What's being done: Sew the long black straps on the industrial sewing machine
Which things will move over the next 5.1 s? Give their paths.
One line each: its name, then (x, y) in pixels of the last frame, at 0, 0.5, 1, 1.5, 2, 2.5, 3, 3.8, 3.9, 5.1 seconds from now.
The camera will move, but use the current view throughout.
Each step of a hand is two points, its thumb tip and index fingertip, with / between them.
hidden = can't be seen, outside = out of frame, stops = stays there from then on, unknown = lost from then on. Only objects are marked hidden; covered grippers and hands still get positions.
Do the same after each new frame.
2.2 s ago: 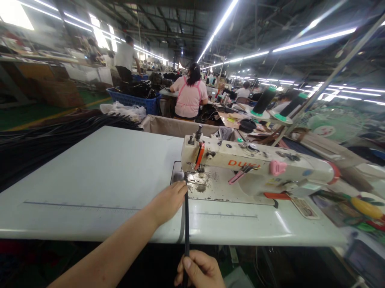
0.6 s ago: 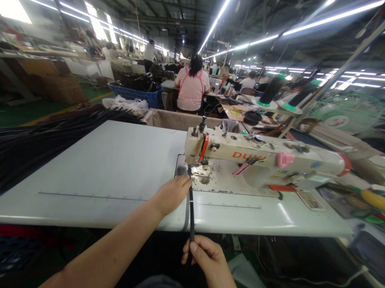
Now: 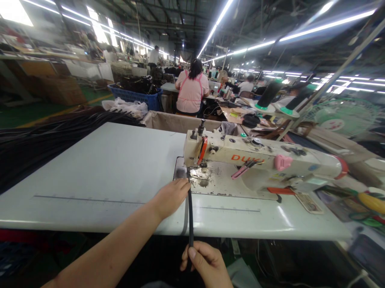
long black strap: (191, 218) (191, 217) (190, 217) (191, 210) (188, 216) stops
right hand: (188, 248)/(181, 262) (188, 248)/(181, 262) (184, 252)/(181, 262) (181, 232)/(181, 234) (183, 247)/(181, 253) (186, 247)/(178, 274) (184, 249)/(177, 276) (184, 249)/(180, 276) (183, 253)/(182, 272) (187, 246)/(181, 264)

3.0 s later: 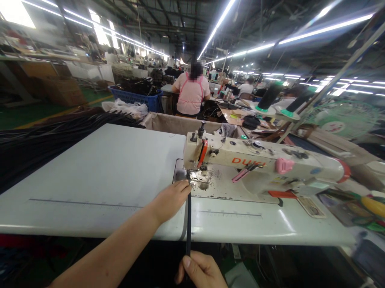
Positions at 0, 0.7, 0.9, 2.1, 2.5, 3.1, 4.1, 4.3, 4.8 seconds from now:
right hand: (183, 256)/(176, 284) (183, 257)/(178, 285) (182, 261)/(181, 280) (186, 252)/(180, 271) (187, 252)/(179, 269) (185, 257)/(179, 273) (187, 251)/(180, 268) stops

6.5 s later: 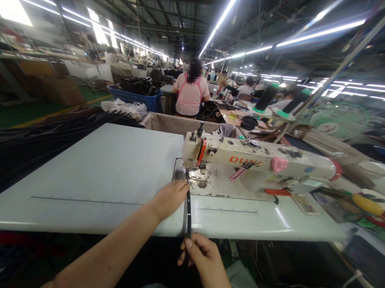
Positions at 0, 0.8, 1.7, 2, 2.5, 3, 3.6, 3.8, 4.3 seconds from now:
long black strap: (189, 218) (190, 217) (188, 219) (188, 217) (188, 208) (188, 217) (188, 217) (189, 216) (188, 220)
right hand: (185, 237)/(181, 250) (187, 242)/(182, 259) (181, 258)/(177, 269) (180, 246)/(177, 245) (186, 223)/(181, 222) (186, 238)/(180, 247) (186, 242)/(179, 256) (186, 244)/(180, 255) (180, 258)/(176, 269)

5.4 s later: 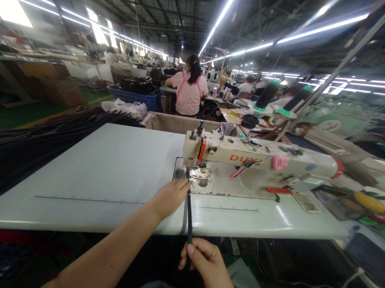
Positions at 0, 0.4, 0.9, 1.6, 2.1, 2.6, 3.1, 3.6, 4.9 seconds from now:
left hand: (186, 192)/(189, 190) (186, 192)/(189, 191) (186, 190)/(191, 187) (186, 192)/(190, 189) (186, 191)/(190, 190) (186, 191)/(190, 188) (185, 192)/(189, 191) (187, 196)/(190, 196) (176, 183)/(185, 182)
right hand: (186, 243)/(180, 259) (187, 242)/(181, 259) (187, 243)/(181, 256) (184, 238)/(182, 242) (181, 234)/(182, 225) (187, 243)/(183, 261) (183, 255)/(174, 283) (183, 256)/(175, 282) (185, 249)/(185, 253)

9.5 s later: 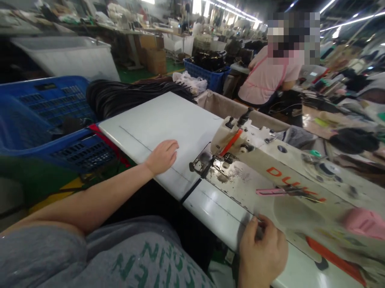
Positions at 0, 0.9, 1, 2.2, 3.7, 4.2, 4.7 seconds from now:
long black strap: (194, 187) (194, 187) (194, 187) (194, 187) (192, 202) stops
left hand: (175, 152)/(179, 148) (173, 151)/(178, 149) (174, 152)/(178, 150) (173, 154)/(177, 151) (202, 178)/(207, 178) (203, 175)/(212, 173) (201, 177)/(209, 178)
right hand: (254, 217)/(257, 213) (252, 216)/(256, 212) (253, 215)/(257, 212) (255, 227)/(253, 223) (171, 227)/(162, 238) (175, 221)/(164, 233) (174, 225)/(167, 228)

